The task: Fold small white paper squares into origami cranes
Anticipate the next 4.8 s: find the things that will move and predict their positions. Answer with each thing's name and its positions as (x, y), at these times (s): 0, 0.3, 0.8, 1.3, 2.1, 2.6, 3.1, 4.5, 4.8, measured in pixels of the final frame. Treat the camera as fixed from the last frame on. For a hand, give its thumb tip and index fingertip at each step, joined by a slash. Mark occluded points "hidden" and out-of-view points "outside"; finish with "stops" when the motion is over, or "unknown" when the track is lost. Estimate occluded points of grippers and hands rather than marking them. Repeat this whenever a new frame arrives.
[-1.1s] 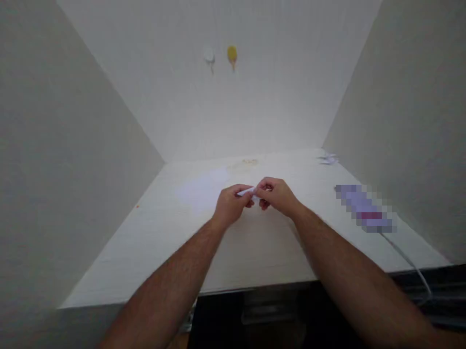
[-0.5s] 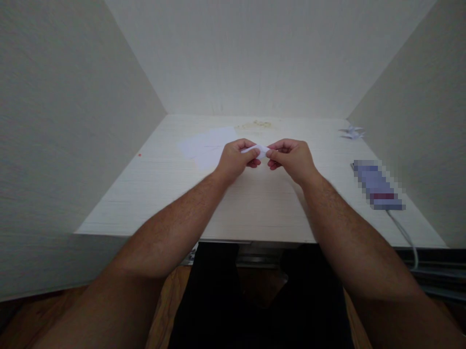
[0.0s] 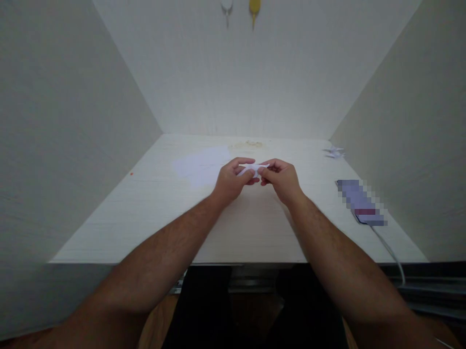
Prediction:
left hand: (258, 171)/(254, 164) (256, 170)/(255, 162) (254, 171)/(252, 167) (256, 171)/(253, 169) (256, 171)/(253, 165) (261, 170)/(253, 165) (261, 172)/(256, 168) (257, 170)/(253, 174) (257, 174)/(255, 169)

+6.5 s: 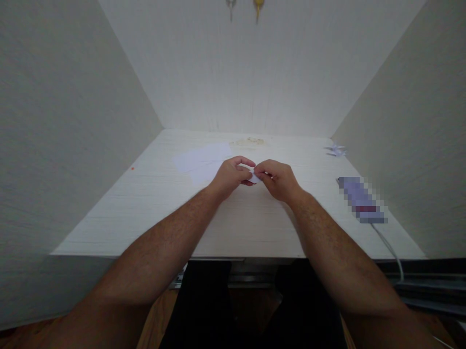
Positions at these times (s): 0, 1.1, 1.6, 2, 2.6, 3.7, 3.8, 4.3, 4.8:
partly folded white paper crane: (254, 176) (255, 173) (255, 173) (253, 166) (255, 170) (254, 177) (253, 177) (253, 179) (255, 174)
left hand: (253, 177)/(254, 167) (255, 175)/(253, 166) (255, 173)/(253, 164) (249, 166)/(247, 159) (257, 170)/(255, 168) (255, 171)/(252, 171) stops
right hand: (259, 174)/(255, 177) (255, 172)/(259, 173) (257, 171)/(260, 172) (261, 165)/(258, 168) (255, 169)/(258, 171) (259, 173)/(255, 173) (260, 173)/(255, 173) (258, 174)/(254, 176) (257, 172)/(259, 175)

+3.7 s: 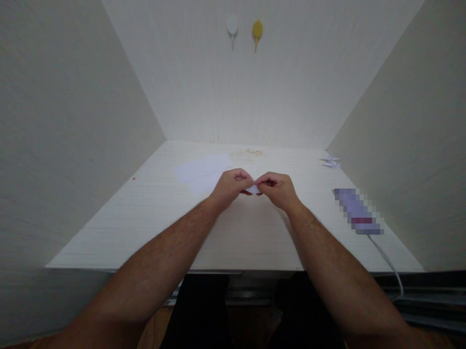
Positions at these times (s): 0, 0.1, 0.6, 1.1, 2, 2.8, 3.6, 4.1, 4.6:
partly folded white paper crane: (253, 188) (253, 188) (252, 190) (254, 186) (251, 184) (252, 185) (251, 179) stops
left hand: (255, 182)/(251, 182) (254, 184)/(251, 182) (254, 185)/(251, 183) (252, 183)/(252, 181) (249, 184)/(252, 183) (252, 185)/(250, 179) (249, 182)/(250, 172) (256, 183)/(251, 187) (255, 180)/(252, 184)

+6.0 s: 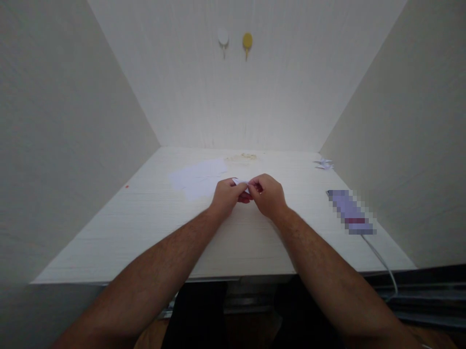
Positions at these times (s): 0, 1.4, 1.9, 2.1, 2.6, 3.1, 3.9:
left hand: (250, 187)/(250, 188) (248, 186)/(246, 187) (240, 172)/(245, 181) (246, 177)/(249, 192) (251, 188)/(247, 188) (250, 189)/(248, 191) (248, 184)/(244, 188)

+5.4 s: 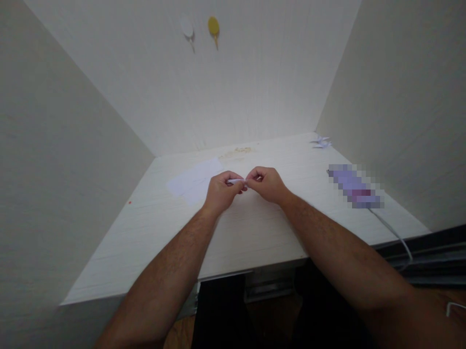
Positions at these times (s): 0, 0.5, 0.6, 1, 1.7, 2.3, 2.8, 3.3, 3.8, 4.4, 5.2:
left hand: (246, 182)/(243, 182) (244, 181)/(236, 174) (243, 180)/(237, 175) (242, 180)/(239, 175) (244, 180)/(242, 179) (244, 179)/(242, 180) (243, 180)/(235, 174) (242, 179)/(238, 177) stops

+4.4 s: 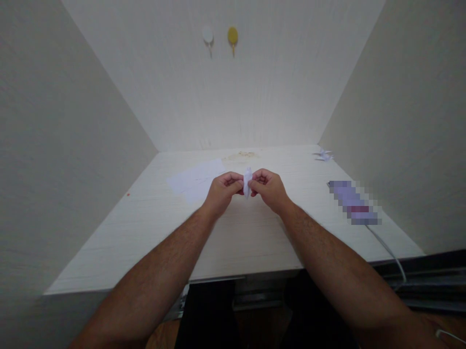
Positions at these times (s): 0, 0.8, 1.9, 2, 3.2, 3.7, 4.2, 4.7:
left hand: (246, 183)/(245, 182) (246, 182)/(243, 181) (247, 185)/(245, 185) (247, 185)/(244, 186) (246, 183)/(244, 180) (248, 183)/(245, 177) (245, 183)/(242, 173) (246, 182)/(241, 172)

